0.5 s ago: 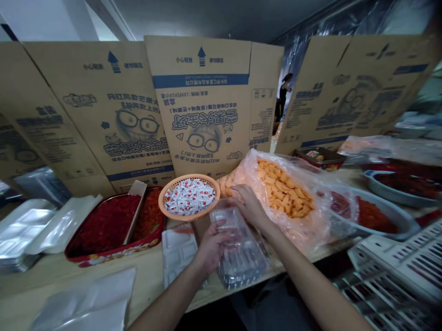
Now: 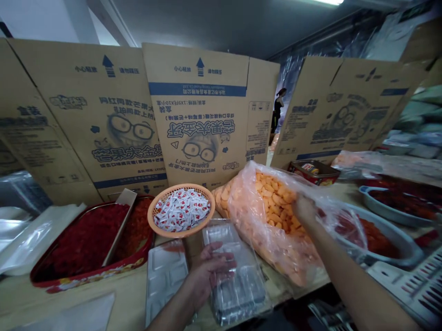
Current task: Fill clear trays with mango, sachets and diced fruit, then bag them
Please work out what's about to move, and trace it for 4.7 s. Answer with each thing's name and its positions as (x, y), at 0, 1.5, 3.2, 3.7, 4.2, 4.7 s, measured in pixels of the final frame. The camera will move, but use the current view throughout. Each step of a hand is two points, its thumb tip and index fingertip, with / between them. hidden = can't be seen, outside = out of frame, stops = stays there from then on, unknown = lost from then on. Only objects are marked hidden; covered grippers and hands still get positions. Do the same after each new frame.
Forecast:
clear compartment tray: (231, 263) (229, 264) (165, 283) (153, 272) (140, 275) (137, 277)
orange mango slice: hidden (219, 233) (161, 246) (132, 253) (121, 256) (116, 259)
orange mango slice: hidden hidden (178, 241) (146, 246) (135, 249) (129, 252)
left hand: (227, 258)/(220, 246) (222, 261)/(218, 240) (155, 282)/(161, 255) (127, 296)/(132, 264) (118, 297)/(121, 267) (115, 302)/(118, 269)
right hand: (296, 202)/(295, 196) (232, 208)/(231, 208) (188, 230)/(181, 229) (185, 224)/(180, 222) unknown

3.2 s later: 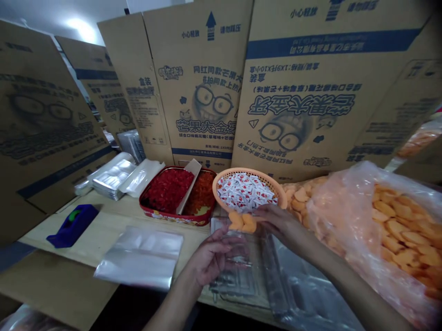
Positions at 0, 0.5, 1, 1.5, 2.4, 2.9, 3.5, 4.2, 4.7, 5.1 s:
clear compartment tray: (233, 254) (218, 237) (207, 234) (206, 236) (194, 241) (179, 245) (155, 243) (147, 239) stops
orange mango slice: (235, 221) (206, 215) (197, 213) (195, 215) (186, 220) (169, 223) (144, 229) (132, 230) stops
orange mango slice: (249, 223) (217, 214) (208, 212) (205, 214) (196, 216) (179, 221) (155, 224) (143, 223) stops
white and red sachet: hidden hidden hidden (228, 201) (188, 239) (170, 242) (146, 249) (138, 244) stops
white and red sachet: hidden hidden hidden (234, 199) (204, 235) (188, 235) (163, 238) (154, 232) stops
pinch of orange diced fruit: hidden hidden hidden hidden hidden hidden hidden (185, 215) (171, 239) (169, 240)
left hand: (230, 250)/(232, 228) (203, 246)/(204, 223) (196, 244)/(196, 221) (195, 246)/(196, 223) (186, 255)/(188, 229) (166, 254)/(170, 231) (141, 259)/(146, 236) (135, 254)/(137, 236) (136, 253)/(138, 236) (136, 253)/(136, 239)
right hand: (263, 217)/(253, 213) (245, 208)/(240, 204) unknown

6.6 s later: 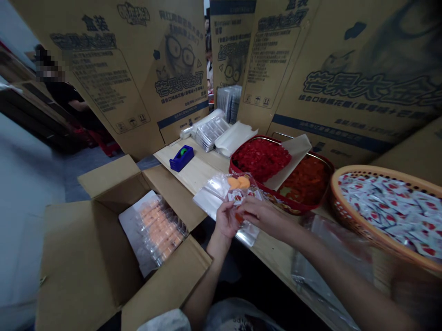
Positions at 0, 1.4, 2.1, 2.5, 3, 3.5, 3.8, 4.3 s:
clear compartment tray: (243, 200) (239, 197) (240, 196) (241, 197) (242, 198) (241, 197) (245, 198) (260, 211)
orange mango slice: (233, 183) (231, 182) (231, 182) (232, 182) (230, 181) (229, 181) (234, 183) (250, 190)
orange mango slice: (244, 182) (241, 181) (242, 181) (243, 181) (239, 179) (239, 179) (245, 182) (264, 191)
white and red sachet: (236, 197) (233, 196) (234, 196) (234, 196) (232, 196) (231, 195) (236, 198) (250, 207)
white and red sachet: (253, 195) (248, 195) (249, 193) (250, 194) (248, 193) (247, 193) (255, 196) (271, 208)
pinch of orange diced fruit: (241, 216) (242, 211) (244, 211) (243, 213) (245, 210) (244, 210) (244, 214) (260, 226)
pinch of red diced fruit: hidden hidden hidden hidden hidden (264, 171) (259, 211) (264, 230)
left hand: (234, 202)/(236, 195) (234, 203)/(235, 191) (234, 204)/(236, 192) (235, 203)/(237, 191) (231, 203)/(230, 189) (231, 203)/(230, 188) (237, 205)/(239, 192) (249, 215)/(255, 204)
right hand: (245, 215)/(240, 220) (250, 210)/(249, 205) (251, 207)/(247, 207) (250, 209)/(249, 210) (284, 179)/(279, 177) (263, 172)/(262, 174) (261, 211)/(257, 209) (331, 225)/(327, 218)

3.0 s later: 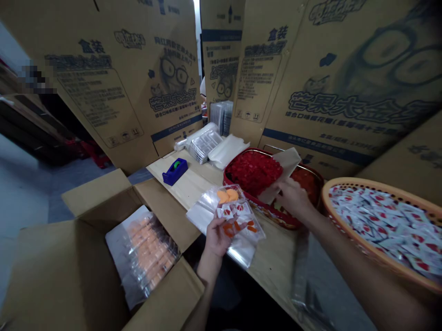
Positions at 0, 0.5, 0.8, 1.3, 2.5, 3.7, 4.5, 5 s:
clear compartment tray: (235, 213) (235, 213) (239, 214) (255, 228) (273, 249) hidden hidden hidden
orange mango slice: (223, 196) (222, 195) (228, 198) (244, 205) (262, 219) hidden hidden hidden
orange mango slice: (233, 194) (233, 194) (239, 197) (257, 206) (277, 224) hidden hidden hidden
white and red sachet: (226, 211) (225, 211) (230, 214) (244, 223) (260, 241) hidden hidden hidden
white and red sachet: (242, 209) (241, 208) (248, 212) (266, 225) (286, 248) hidden hidden hidden
pinch of orange diced fruit: (239, 227) (238, 227) (239, 231) (255, 245) (271, 270) hidden hidden hidden
pinch of red diced fruit: hidden (257, 184) (253, 229) (259, 249) (273, 273) hidden hidden hidden
clear plastic tray lid: (325, 285) (325, 285) (325, 285) (342, 298) (301, 279) hidden hidden hidden
clear plastic bag: (214, 223) (214, 223) (214, 223) (214, 223) (214, 223) (214, 223) (232, 226) (233, 226)
left hand: (225, 220)/(224, 204) (225, 219)/(224, 203) (231, 222)/(233, 207) (243, 233)/(250, 220) (252, 236)/(260, 228) (249, 216)/(253, 211) (241, 204)/(240, 205) (244, 209)/(243, 211)
right hand: (277, 193)/(272, 190) (256, 186)/(255, 187) (255, 229)/(251, 226) (326, 241)/(321, 233) (289, 203)/(285, 215) unknown

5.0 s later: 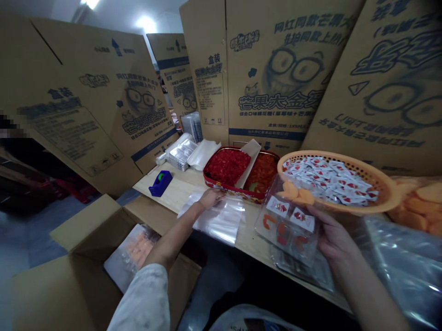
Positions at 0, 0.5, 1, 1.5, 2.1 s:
clear compartment tray: hidden (296, 190) (292, 172) (288, 179) (266, 187)
orange mango slice: hidden (309, 169) (310, 156) (306, 163) (274, 166)
orange mango slice: hidden (325, 178) (322, 169) (318, 172) (287, 172)
white and red sachet: hidden (291, 178) (288, 162) (282, 168) (257, 181)
white and red sachet: hidden (309, 195) (299, 179) (296, 185) (275, 191)
pinch of orange diced fruit: hidden (284, 200) (274, 179) (269, 187) (255, 201)
pinch of red diced fruit: hidden (281, 201) (273, 180) (268, 188) (254, 204)
clear plastic tray lid: hidden (297, 188) (293, 170) (288, 177) (266, 185)
clear plastic bag: (217, 214) (229, 202) (256, 221) (245, 223) (241, 237)
left hand: (225, 199)/(225, 201) (232, 197)/(227, 198) (244, 217)/(234, 209) (240, 211)/(231, 207) (240, 205)/(236, 206)

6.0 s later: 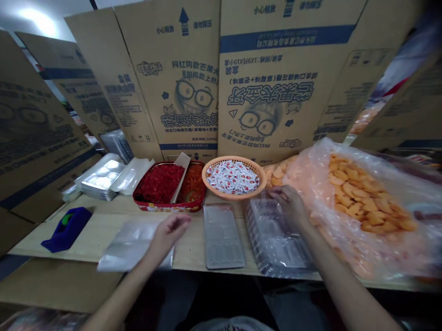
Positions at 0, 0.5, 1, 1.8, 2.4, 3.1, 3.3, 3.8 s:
clear compartment tray: (276, 232) (276, 229) (282, 231) (283, 232) (282, 231) (247, 222) (240, 226) (201, 218)
orange mango slice: hidden hidden hidden (281, 202) (264, 204) (243, 199) (236, 197) (193, 200)
orange mango slice: hidden hidden hidden hidden hidden (329, 171) (289, 172) (203, 197)
left hand: (189, 224)/(189, 220) (270, 226)/(264, 210) (265, 224)/(259, 213) (274, 228)/(270, 210) (267, 228)/(262, 213) (246, 220)/(246, 206) (237, 221)/(237, 206) (196, 224)/(198, 210)
right hand: (272, 191)/(270, 192) (322, 179)/(317, 178) (393, 202)/(386, 201) (289, 199)/(284, 192) (325, 180)/(320, 179) (331, 165)/(333, 170) (298, 166)/(296, 168) (213, 206)/(201, 209)

